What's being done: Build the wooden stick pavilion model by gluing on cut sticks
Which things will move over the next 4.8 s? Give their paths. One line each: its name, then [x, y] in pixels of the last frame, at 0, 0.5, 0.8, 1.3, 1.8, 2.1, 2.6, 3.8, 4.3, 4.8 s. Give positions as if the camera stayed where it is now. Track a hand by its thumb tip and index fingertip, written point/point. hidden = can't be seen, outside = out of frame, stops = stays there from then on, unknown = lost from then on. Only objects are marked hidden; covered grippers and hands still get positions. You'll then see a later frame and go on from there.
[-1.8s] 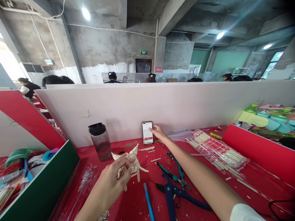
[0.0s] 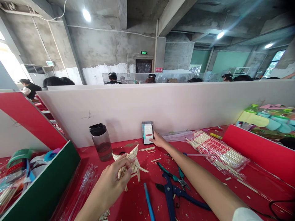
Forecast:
left hand: [132, 168]/[133, 174] [131, 168]/[132, 174] [131, 168]/[132, 174] [131, 169]/[132, 174] [131, 169]/[133, 171] [131, 168]/[135, 168] [130, 169]/[133, 171] stops
right hand: [150, 140]/[151, 135] [146, 136]/[148, 132] [148, 134]/[148, 131] [147, 134]/[148, 131] [148, 139]/[149, 132] [150, 141]/[150, 133] [148, 144]/[150, 135] [150, 142]/[150, 136] [148, 139]/[148, 133] [151, 137]/[151, 133]

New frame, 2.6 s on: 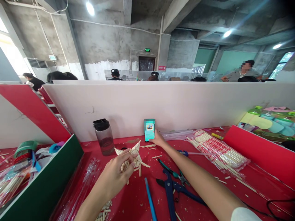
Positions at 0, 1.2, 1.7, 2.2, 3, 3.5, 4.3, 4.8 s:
left hand: [133, 163]/[136, 165] [134, 162]/[136, 167] [134, 162]/[136, 167] [133, 163]/[136, 166] [135, 166]/[139, 166] [138, 170]/[141, 169] [135, 170]/[135, 173] [145, 178]/[144, 179]
right hand: [149, 141]/[152, 133] [151, 139]/[151, 133] [150, 137]/[150, 130] [152, 135]/[153, 130] [146, 173]/[144, 161] [144, 173]/[142, 168] [144, 173]/[142, 169] [146, 177]/[143, 168]

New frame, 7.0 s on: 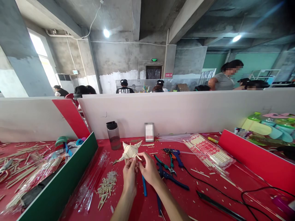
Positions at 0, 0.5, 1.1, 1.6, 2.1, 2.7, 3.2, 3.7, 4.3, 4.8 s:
blue hot glue gun: [174, 152] [174, 152] [174, 152] [174, 152] [174, 152] [175, 152] [173, 146] [167, 158] [158, 170] [157, 168]
short cut wooden stick: [132, 158] [132, 159] [132, 159] [134, 174] [138, 180] [135, 172] [126, 147] [127, 148] stops
left hand: [137, 158]/[137, 160] [138, 159]/[137, 160] [137, 161]/[136, 161] [139, 175]/[137, 179] [138, 180]/[141, 181] [137, 175]/[137, 175] [132, 149]/[132, 149] stops
right hand: [139, 161]/[137, 157] [140, 161]/[137, 157] [142, 161]/[139, 155] [171, 172]/[168, 171] [155, 176]/[151, 175] [175, 155]/[177, 158] [174, 154]/[172, 152] [164, 164]/[160, 163] [154, 173]/[153, 174] [152, 170]/[151, 172]

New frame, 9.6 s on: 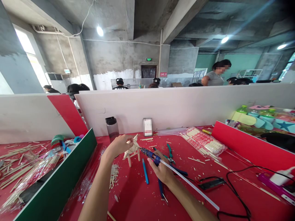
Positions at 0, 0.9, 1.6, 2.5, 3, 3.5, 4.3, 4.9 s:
blue hot glue gun: [153, 157] [154, 158] [154, 159] [154, 159] [155, 159] [156, 162] [171, 143] [173, 143]
right hand: [150, 157]/[150, 159] [149, 158]/[150, 160] [149, 158]/[151, 162] [149, 159]/[151, 162] [151, 160]/[151, 162] [158, 166]/[153, 175] [174, 151]/[175, 151] [174, 148]/[173, 148]

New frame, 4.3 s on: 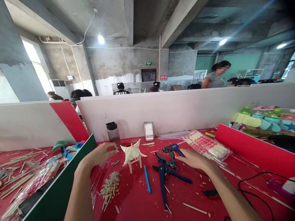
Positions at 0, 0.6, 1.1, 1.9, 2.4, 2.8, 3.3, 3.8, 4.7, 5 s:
short cut wooden stick: hidden hidden [149, 170] [137, 166] [137, 165] stops
left hand: [119, 151]/[118, 152] [125, 151]/[124, 154] [153, 169]/[151, 175] [141, 165]/[140, 170] [140, 165]/[140, 170] [142, 164]/[142, 169] [143, 164]/[143, 169] [144, 162]/[143, 167] [143, 163]/[144, 168] [143, 160]/[145, 168]
right hand: [177, 156]/[178, 157] [176, 153]/[176, 154] [173, 148]/[173, 145] [145, 159]/[144, 158] [149, 158]/[146, 157] [141, 148]/[134, 143] [136, 148]/[132, 149] stops

